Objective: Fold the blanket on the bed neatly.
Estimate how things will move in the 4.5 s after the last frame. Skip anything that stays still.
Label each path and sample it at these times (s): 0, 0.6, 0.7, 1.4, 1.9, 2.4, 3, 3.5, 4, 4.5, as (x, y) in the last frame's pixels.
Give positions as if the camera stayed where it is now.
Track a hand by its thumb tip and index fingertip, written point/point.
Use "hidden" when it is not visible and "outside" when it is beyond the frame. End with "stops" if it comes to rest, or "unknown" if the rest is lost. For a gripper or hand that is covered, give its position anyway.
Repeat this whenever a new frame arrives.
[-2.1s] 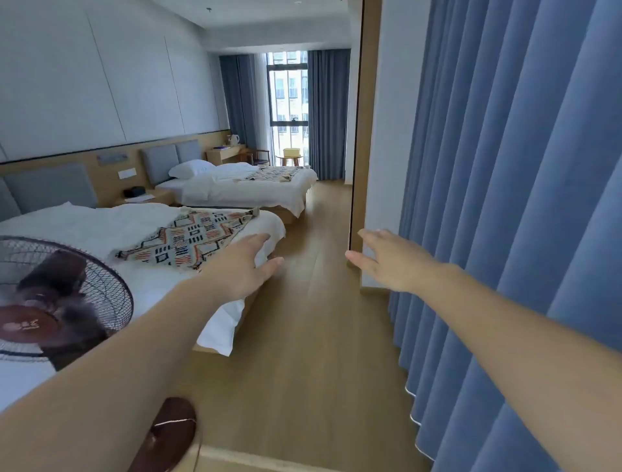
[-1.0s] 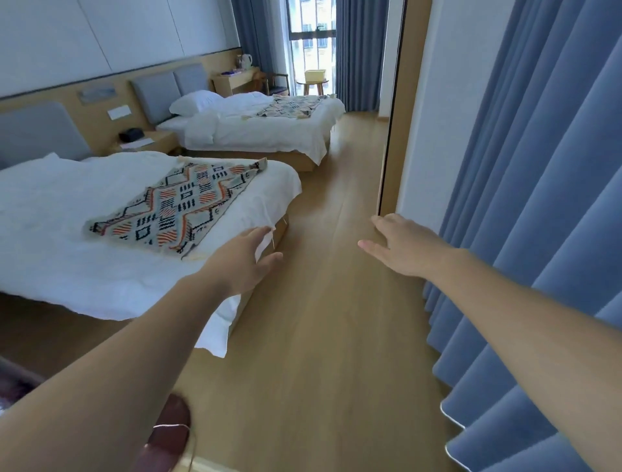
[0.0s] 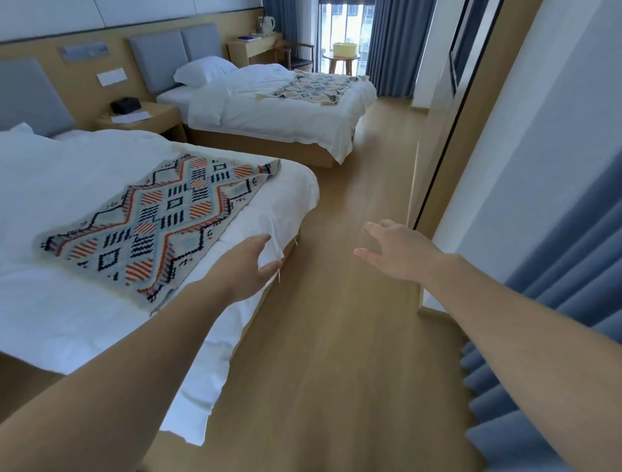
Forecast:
left hand: (280, 257)/(267, 227) (289, 194)/(276, 179) (295, 181)/(281, 167) (284, 150)/(269, 143) (256, 134)/(244, 130) (247, 130)/(235, 129) (238, 131)/(225, 133) (214, 148)/(202, 149) (203, 171)/(192, 172) (204, 182)/(193, 182)
right hand: (355, 247)/(367, 230) (345, 180)/(350, 173) (348, 164)/(351, 157) (321, 134)/(319, 129) (286, 119)/(286, 116) (268, 114)/(265, 113) (251, 116)/(248, 117) (229, 137)/(223, 137) (211, 168)/(203, 164) (184, 162)/(177, 159)

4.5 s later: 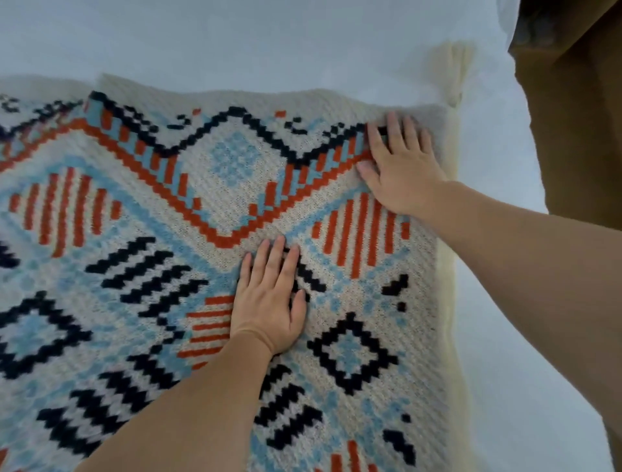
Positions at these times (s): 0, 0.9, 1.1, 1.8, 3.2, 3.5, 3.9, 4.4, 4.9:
patterned knit blanket with tassels: (175, 292) (138, 302) (125, 302) (60, 387) (89, 417) (21, 450) stops
left hand: (300, 287)/(288, 245) (275, 290)/(236, 254) (237, 293)/(240, 264) outside outside outside unknown
right hand: (358, 158)/(372, 118) (401, 263)/(403, 255) (409, 339)/(406, 316) outside outside outside unknown

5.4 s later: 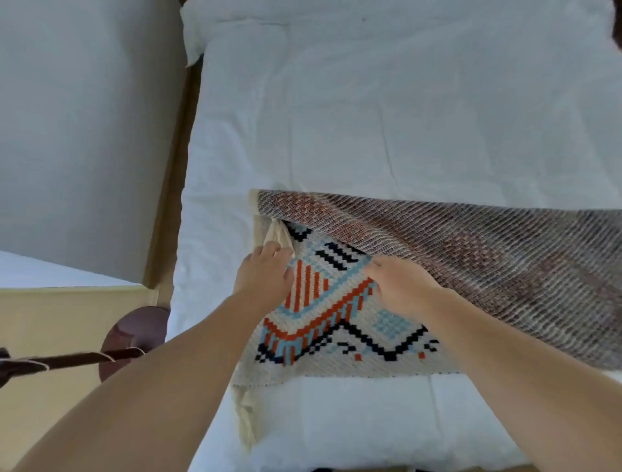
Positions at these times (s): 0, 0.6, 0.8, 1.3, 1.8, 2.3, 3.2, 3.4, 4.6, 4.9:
patterned knit blanket with tassels: (452, 272) (433, 276) (429, 267) (411, 273) (426, 278) (434, 280) (458, 283) (462, 282) (424, 278) (423, 286)
left hand: (290, 262)/(289, 247) (275, 257)/(282, 258) (257, 270)/(266, 266) (202, 302)/(189, 318) (254, 321)/(267, 297) (255, 318)/(255, 308) (257, 370)/(269, 354) (306, 380)/(311, 345) (471, 361)/(452, 349) (476, 312)/(456, 282)
right hand: (383, 282)/(372, 279) (350, 267)/(336, 247) (320, 271)/(309, 248) (273, 300)/(274, 264) (330, 305)/(327, 295) (325, 309)/(326, 302) (418, 346)/(405, 316) (449, 345)/(438, 310) (561, 363)/(542, 344) (542, 327)/(538, 297)

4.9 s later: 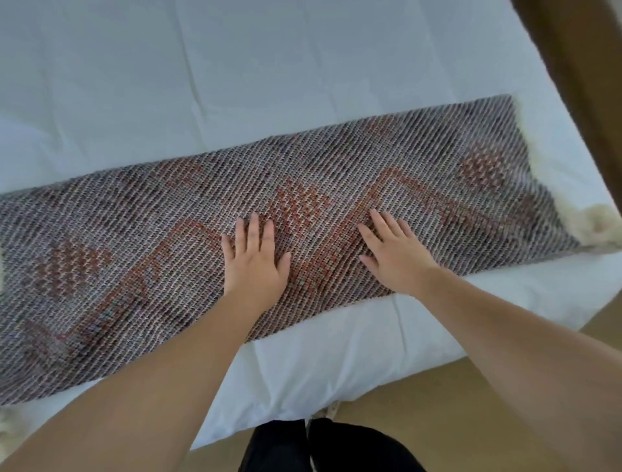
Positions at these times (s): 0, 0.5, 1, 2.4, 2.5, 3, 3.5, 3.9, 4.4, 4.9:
patterned knit blanket with tassels: (296, 219) (296, 219) (296, 219) (276, 255) (260, 271) (215, 284) (166, 283) (102, 298) (126, 297) (161, 264)
left hand: (286, 251)/(267, 219) (396, 221)/(362, 196) (562, 198)/(522, 175) outside outside outside outside outside outside outside
right hand: (361, 252)/(361, 219) (427, 199)/(427, 167) (521, 140)/(519, 110) outside outside outside outside outside outside outside

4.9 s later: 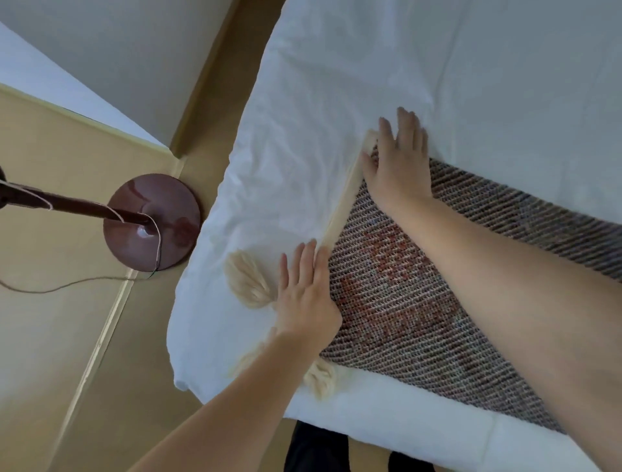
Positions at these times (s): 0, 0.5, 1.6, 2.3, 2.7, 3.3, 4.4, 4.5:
patterned knit blanket with tassels: (447, 287) (447, 287) (447, 287) (447, 287) (472, 295) (464, 302) (403, 266) (403, 265)
left hand: (321, 299)/(322, 249) (415, 242)/(401, 202) (506, 297)/(493, 257) (517, 327)/(502, 285) (557, 397)/(535, 353) (565, 419)/(516, 356) (326, 275)/(331, 226) (359, 230)/(365, 186)
right hand: (365, 154)/(384, 121) (436, 209)/(457, 172) (537, 305)/(560, 278) (611, 349)/outside outside (557, 241)/(559, 232) (380, 186)/(394, 165) (401, 197)/(424, 166)

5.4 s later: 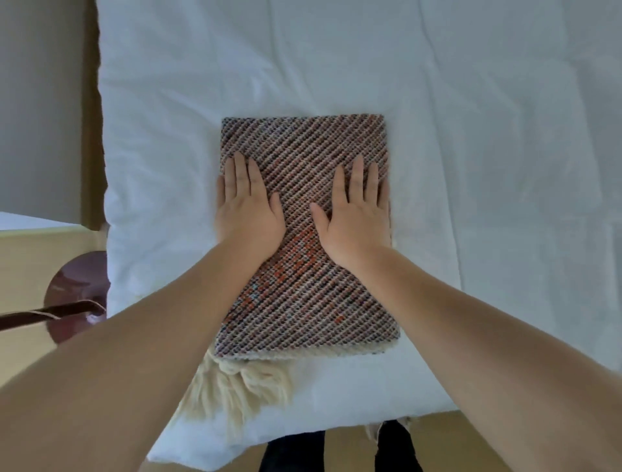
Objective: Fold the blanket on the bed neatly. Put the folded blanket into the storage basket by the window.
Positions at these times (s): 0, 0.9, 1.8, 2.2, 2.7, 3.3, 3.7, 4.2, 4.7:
patterned knit blanket with tassels: (305, 234) (305, 234) (325, 236) outside hidden hidden hidden hidden hidden
left hand: (273, 187)/(245, 153) (280, 269)/(251, 233) (276, 205)/(260, 198) unknown
right hand: (315, 198)/(343, 161) (332, 296)/(359, 254) (379, 209)/(390, 194) unknown

